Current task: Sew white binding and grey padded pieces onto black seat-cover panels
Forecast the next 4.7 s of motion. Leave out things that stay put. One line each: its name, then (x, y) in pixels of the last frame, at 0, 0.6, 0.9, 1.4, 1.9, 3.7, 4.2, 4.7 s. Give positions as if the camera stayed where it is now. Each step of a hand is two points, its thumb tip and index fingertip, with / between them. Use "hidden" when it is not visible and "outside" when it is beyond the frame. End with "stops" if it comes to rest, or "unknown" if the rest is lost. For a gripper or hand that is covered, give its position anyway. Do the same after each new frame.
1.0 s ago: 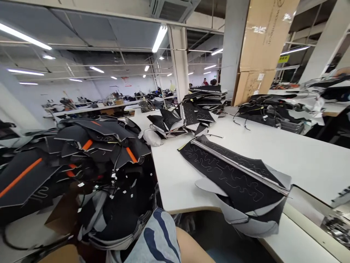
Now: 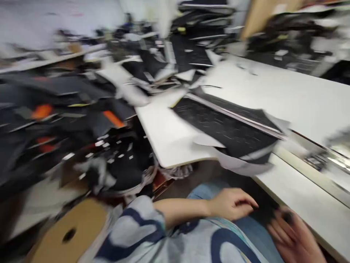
small bobbin of black thread: (288, 217) (283, 217) (274, 200) outside hidden hidden hidden hidden
left hand: (254, 212)/(258, 210) (292, 225)/(279, 214) (279, 206)/(270, 202) outside (321, 169)/(322, 171) (313, 166)/(315, 167) (317, 162)/(313, 166) (304, 151)/(299, 153)
right hand: (267, 198)/(255, 199) (295, 216)/(277, 222) (294, 225)/(278, 222) (312, 214)/(303, 205) (336, 171)/(322, 170) unknown

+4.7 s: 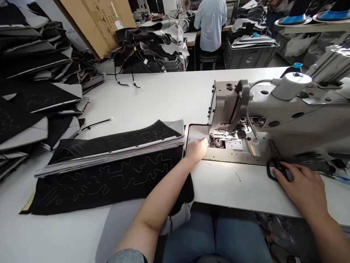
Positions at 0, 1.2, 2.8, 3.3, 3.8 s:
blue thread snips: (340, 178) (252, 171) hidden hidden (250, 147)
left hand: (205, 143)/(205, 146) (207, 148)/(203, 152) (204, 140)/(202, 143) (204, 138)/(202, 140) (202, 136)/(201, 141)
right hand: (276, 170)/(280, 163) (251, 172)/(245, 164) unknown

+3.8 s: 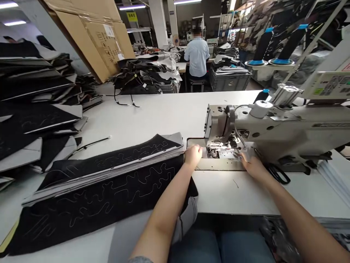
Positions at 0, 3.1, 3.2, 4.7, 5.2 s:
blue thread snips: (242, 156) (241, 153) (237, 155) hidden (223, 157)

